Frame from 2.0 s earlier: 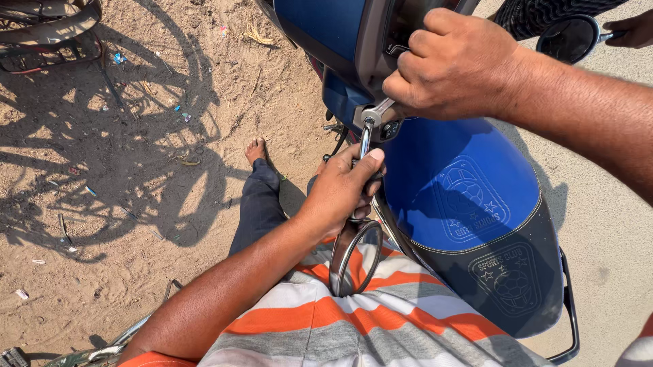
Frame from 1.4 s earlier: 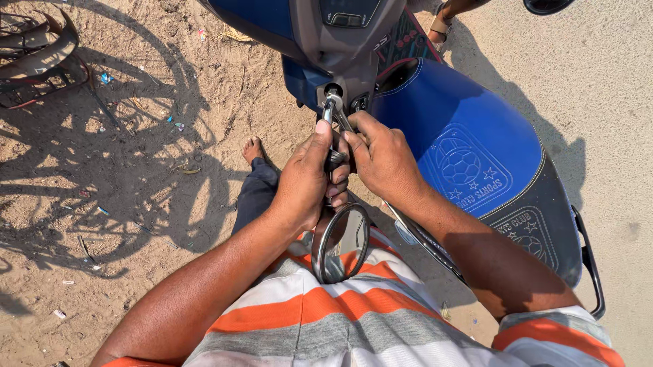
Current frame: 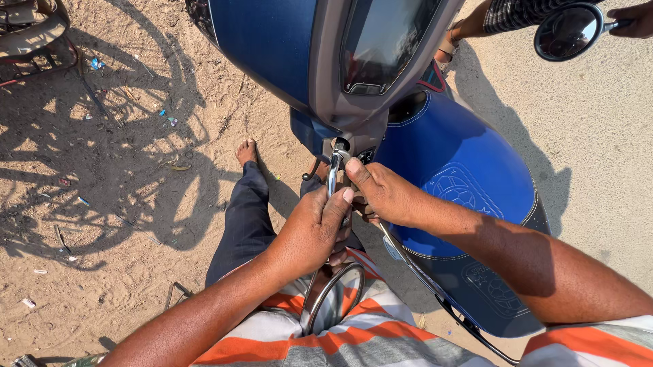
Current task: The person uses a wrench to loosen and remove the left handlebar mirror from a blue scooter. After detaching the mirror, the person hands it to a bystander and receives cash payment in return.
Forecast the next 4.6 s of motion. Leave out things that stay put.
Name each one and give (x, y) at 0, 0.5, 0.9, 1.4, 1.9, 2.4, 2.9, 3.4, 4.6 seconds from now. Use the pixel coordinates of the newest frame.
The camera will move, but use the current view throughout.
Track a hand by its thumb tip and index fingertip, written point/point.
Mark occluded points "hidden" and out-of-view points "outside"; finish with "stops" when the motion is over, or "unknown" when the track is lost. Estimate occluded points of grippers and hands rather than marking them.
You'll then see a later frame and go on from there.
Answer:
silver open-end wrench: (357, 178) (376, 166) (369, 157) (362, 160) (364, 159) (355, 159) (347, 151) (360, 158) (349, 159)
round mirror with chrome stem: (331, 285) (331, 283) (330, 285) (328, 286) (325, 286) (305, 285) (281, 284) (294, 284) (328, 178)
left hand: (348, 190)/(354, 213) (343, 196)/(329, 152) (344, 195)/(328, 143) (344, 195)/(330, 145) (348, 192)/(333, 141) (339, 186)/(325, 138) (331, 181)/(321, 125) (325, 187)/(330, 212) (328, 197)/(328, 202)
right hand: (353, 166)/(349, 208) (375, 175)/(371, 176) (370, 164)/(379, 164) (361, 169)/(376, 170) (358, 165)/(379, 170) (351, 167)/(366, 177) (344, 159)/(358, 177) (349, 169)/(388, 187) (331, 199)/(340, 219)

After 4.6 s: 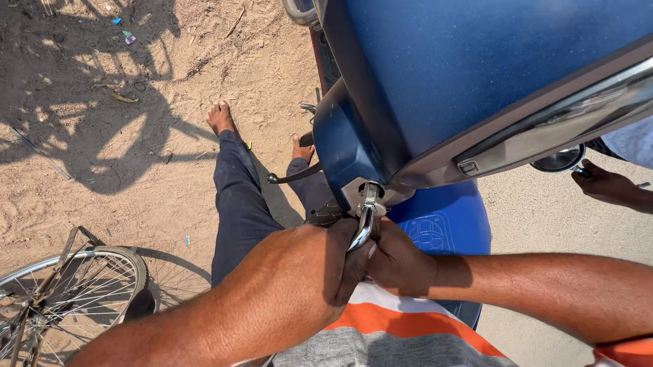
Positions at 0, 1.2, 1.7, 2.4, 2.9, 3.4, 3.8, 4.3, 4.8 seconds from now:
silver open-end wrench: (377, 211) (418, 220) (404, 218) (409, 205) (415, 210) (410, 209) (400, 208) (393, 210) (389, 213)
round mirror with chrome stem: (359, 236) (266, 358) (261, 350) (263, 357) (263, 361) (252, 365) (349, 242) stops
left hand: (358, 265)/(350, 263) (366, 259)/(364, 200) (371, 260)/(362, 204) (367, 257)/(366, 198) (377, 258)/(374, 192) (366, 260)/(364, 192) (354, 259)/(356, 184) (352, 266)/(355, 186) (350, 260)/(355, 202)
right hand: (348, 252)/(348, 274) (421, 235)/(414, 215) (407, 230)/(400, 223) (415, 214)/(419, 215) (413, 221)/(419, 213) (398, 221)/(424, 240) (384, 216)/(419, 242) (381, 221)/(411, 246) (377, 222)/(396, 247)

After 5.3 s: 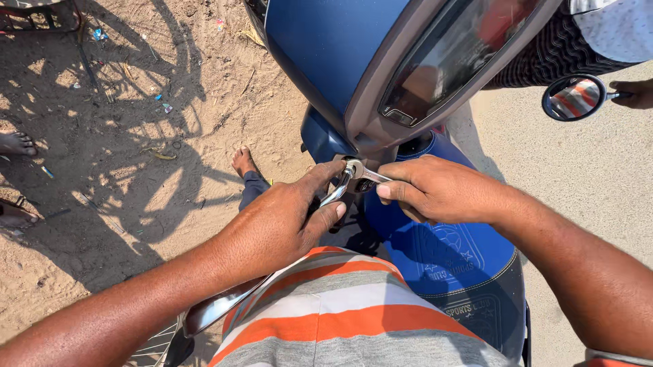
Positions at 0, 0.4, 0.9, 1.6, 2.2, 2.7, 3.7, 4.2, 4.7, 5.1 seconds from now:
silver open-end wrench: (381, 178) (381, 185) (380, 183) (386, 177) (386, 174) (386, 167) (367, 189) (402, 199) (387, 192) (384, 191)
round mirror with chrome stem: (229, 303) (238, 295) (242, 292) (274, 299) (285, 305) (304, 314) (294, 311) (296, 308) (303, 310) (307, 314)
left hand: (342, 212)/(339, 164) (342, 216)/(346, 162) (341, 209)/(348, 165) (350, 217)/(354, 173) (353, 218)/(357, 175) (354, 218)/(354, 177) (353, 212)/(356, 166) (353, 215)/(351, 174) stops
right hand: (378, 190)/(398, 203) (381, 196)/(392, 208) (383, 191)/(382, 193) (387, 186)/(413, 195) (385, 185)/(416, 191) (390, 184)/(422, 188) (359, 198)/(353, 211) (400, 214)/(396, 208) (387, 202)/(381, 198) (383, 198)/(382, 203)

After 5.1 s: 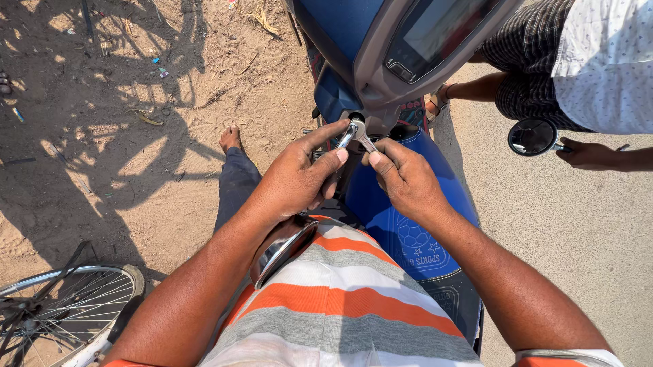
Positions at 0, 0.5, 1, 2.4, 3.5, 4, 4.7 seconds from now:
silver open-end wrench: (371, 149) (374, 145) (374, 150) (364, 152) (378, 191) (368, 190) (372, 200)
round mirror with chrome stem: (286, 246) (295, 248) (294, 248) (291, 245) (284, 232) (277, 228) (243, 168)
left hand: (344, 155)/(346, 124) (345, 154)/(347, 124) (348, 158)/(349, 126) (346, 152)/(348, 124) (316, 177)/(318, 179) (348, 122)/(339, 140) (306, 142)/(294, 140)
right hand: (371, 152)/(367, 162) (374, 151)/(377, 167) (373, 156)/(377, 177) (361, 157)/(358, 177) (373, 194)/(377, 207) (364, 194)/(367, 206) (371, 206)/(375, 215)

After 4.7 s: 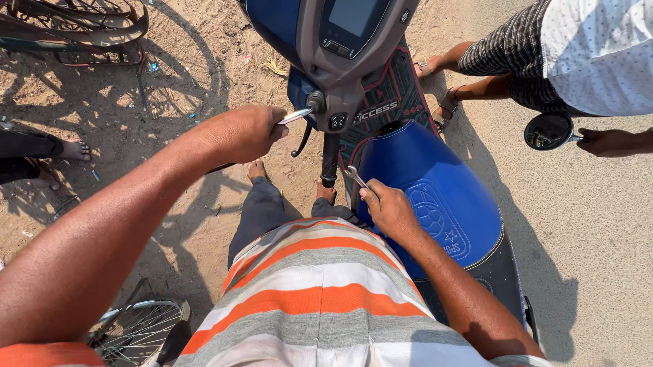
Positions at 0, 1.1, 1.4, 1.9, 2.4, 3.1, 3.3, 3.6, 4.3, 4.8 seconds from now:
silver open-end wrench: (363, 185) (338, 106) (327, 138) (371, 150) (349, 126) (343, 112) (340, 109) (337, 113) (339, 114) (329, 118)
round mirror with chrome stem: (235, 160) (280, 211) (278, 216) (225, 181) (258, 208) (272, 216) stops
left hand: (284, 132)/(277, 134) (314, 96)/(312, 98) (298, 140)/(292, 139) (286, 143)/(291, 140) (300, 140)/(307, 149) (307, 134)/(313, 108) (306, 131)/(313, 107) (306, 132)/(315, 109) (307, 136)/(315, 111) (314, 142)/(313, 111)
right hand: (362, 189)/(369, 199) (325, 112)/(328, 101) (310, 150)/(313, 142) (354, 152)/(353, 147) (344, 137)/(350, 122) (342, 114)/(333, 106) (348, 110)/(342, 107) (340, 114)/(338, 109) (341, 119)/(341, 112) (339, 125)/(335, 107)

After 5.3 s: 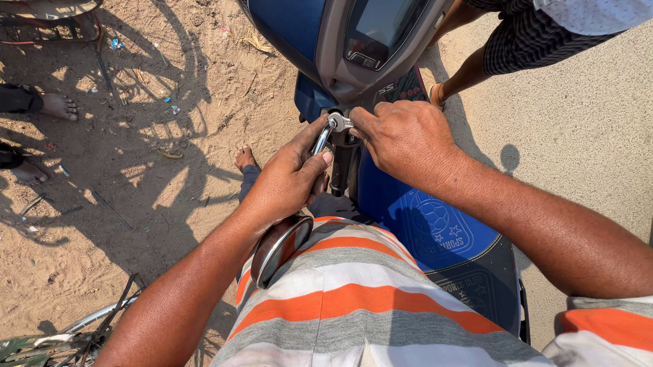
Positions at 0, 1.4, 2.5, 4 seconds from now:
silver open-end wrench: (349, 124) (332, 116) (350, 170) (341, 141)
round mirror with chrome stem: (282, 243) (247, 236) (281, 241) (292, 245)
left hand: (332, 155)/(329, 116) (318, 156)/(325, 127) (326, 158)/(325, 116) (331, 156)/(323, 118)
right hand: (358, 133)/(363, 116) (355, 101)/(350, 84) (347, 175)/(348, 168) (339, 147)/(336, 147)

